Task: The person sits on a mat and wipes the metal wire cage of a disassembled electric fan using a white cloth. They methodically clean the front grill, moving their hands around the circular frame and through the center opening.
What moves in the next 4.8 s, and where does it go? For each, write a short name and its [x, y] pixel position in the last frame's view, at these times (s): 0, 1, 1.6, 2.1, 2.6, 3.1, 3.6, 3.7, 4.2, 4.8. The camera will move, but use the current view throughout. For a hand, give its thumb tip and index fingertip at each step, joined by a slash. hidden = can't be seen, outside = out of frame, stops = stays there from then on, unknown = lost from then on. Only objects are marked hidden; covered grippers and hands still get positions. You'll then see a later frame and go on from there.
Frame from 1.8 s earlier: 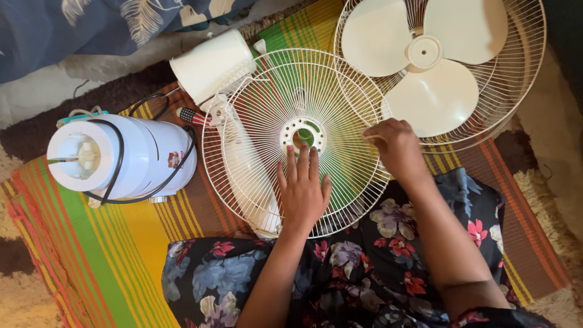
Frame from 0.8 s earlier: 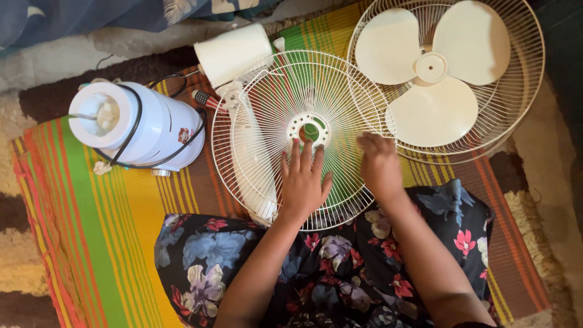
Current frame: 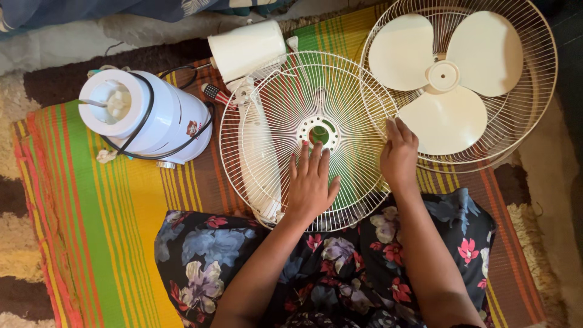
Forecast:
small white cloth: [390, 128] [388, 123] [399, 122] [375, 121] [341, 132] [388, 131] [395, 130] [386, 132] [363, 135] [372, 142]
right hand: [393, 140]/[390, 121] [395, 129]/[388, 112] [403, 127]/[403, 112] [352, 142]/[373, 119] [353, 147]/[339, 136] [396, 135]/[391, 122] [398, 134]/[399, 121] [382, 138]/[392, 123] [346, 157]/[353, 135] [348, 163]/[361, 138]

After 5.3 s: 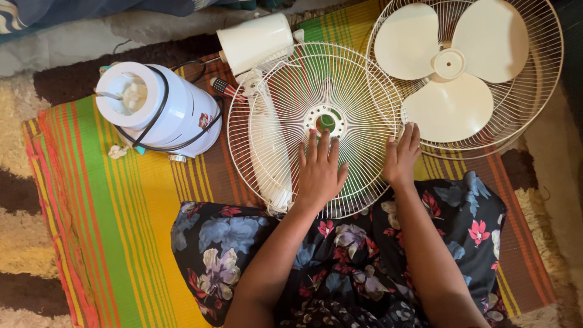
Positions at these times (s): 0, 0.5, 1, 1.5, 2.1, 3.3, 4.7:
small white cloth: [402, 133] [398, 130] [378, 125] [365, 130] [407, 144] [413, 133] [351, 128]
left hand: [346, 163]/[334, 139] [346, 161]/[334, 138] [348, 161]/[335, 136] [348, 157]/[332, 131] [349, 159]/[335, 135] [352, 165]/[337, 154] [340, 164]/[330, 139]
right hand: [393, 140]/[410, 124] [383, 141]/[401, 123] [350, 150]/[366, 124] [349, 155]/[355, 130] [391, 147]/[417, 140] [411, 133]/[418, 126] [348, 152]/[340, 135]

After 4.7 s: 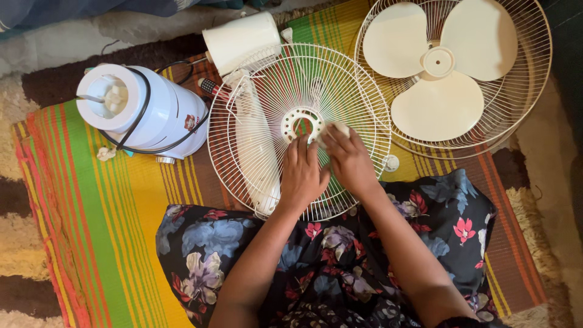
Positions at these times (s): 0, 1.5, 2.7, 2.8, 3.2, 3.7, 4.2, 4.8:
small white cloth: [335, 130] [369, 135] [362, 146] [361, 145] [327, 139] [337, 150] [339, 155] [325, 143]
right hand: [332, 155]/[323, 137] [369, 147]/[365, 131] [375, 158]/[356, 152] [376, 159]/[355, 151] [337, 152]/[325, 139] [351, 159]/[334, 147] [351, 163]/[337, 152] [334, 156]/[322, 143]

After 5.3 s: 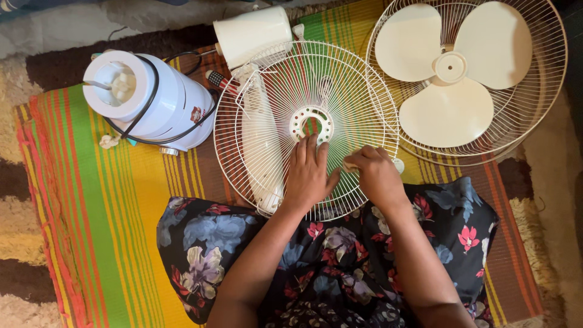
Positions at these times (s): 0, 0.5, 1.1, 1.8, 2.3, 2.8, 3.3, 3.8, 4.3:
small white cloth: [350, 165] [330, 145] [348, 165] [331, 147] [360, 169] [339, 152] [347, 163] [340, 151] [351, 161]
right hand: [362, 167]/[346, 160] [338, 154]/[329, 143] [362, 169]/[343, 160] [341, 155]/[331, 147] [370, 168]/[353, 164] [350, 155]/[338, 147] [354, 167]/[343, 157] [342, 151]/[336, 143] [352, 165]/[345, 157]

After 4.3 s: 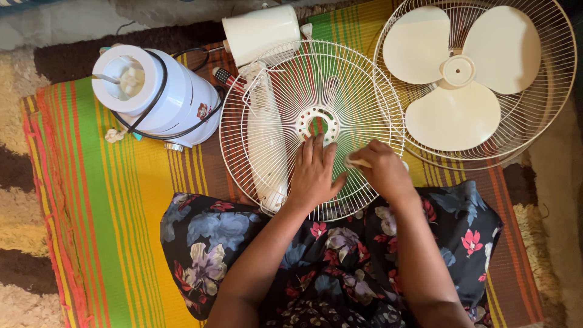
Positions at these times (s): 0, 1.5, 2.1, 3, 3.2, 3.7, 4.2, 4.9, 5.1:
small white cloth: [356, 162] [382, 170] [356, 134] [392, 148] [405, 148] [372, 136] [398, 133] [374, 132] [373, 131]
left hand: [347, 173]/[330, 141] [348, 173]/[338, 141] [348, 173]/[332, 138] [350, 171]/[339, 139] [349, 170]/[339, 139] [350, 172]/[339, 140] [350, 173]/[339, 140] [351, 177]/[346, 144] [351, 176]/[346, 143]
right hand: [357, 166]/[350, 158] [379, 174]/[375, 165] [358, 147]/[350, 136] [396, 157]/[392, 148] [407, 154]/[404, 147] [371, 146]/[367, 130] [399, 137]/[400, 123] [357, 148]/[363, 127] [367, 143]/[373, 122]

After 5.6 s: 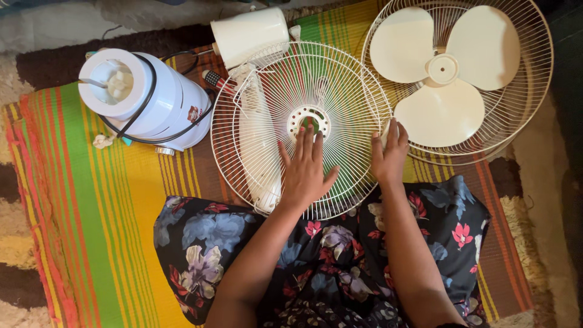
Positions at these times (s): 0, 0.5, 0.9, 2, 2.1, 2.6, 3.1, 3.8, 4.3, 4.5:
small white cloth: [386, 133] [382, 138] [371, 144] [392, 131] [386, 130] [354, 130] [368, 128] [387, 125] [354, 129] [361, 128]
left hand: [340, 165]/[318, 131] [344, 173]/[330, 132] [335, 165]/[334, 129] [332, 169]/[329, 132] [334, 169]/[329, 132] [330, 172]/[328, 131] [336, 160]/[327, 132] stops
right hand: [377, 134]/[395, 119] [373, 145]/[394, 127] [341, 159]/[358, 136] [379, 136]/[404, 122] [376, 134]/[400, 120] [334, 154]/[342, 129] [364, 141]/[367, 118] [381, 133]/[395, 117] [338, 147]/[348, 121] [346, 137]/[367, 112]

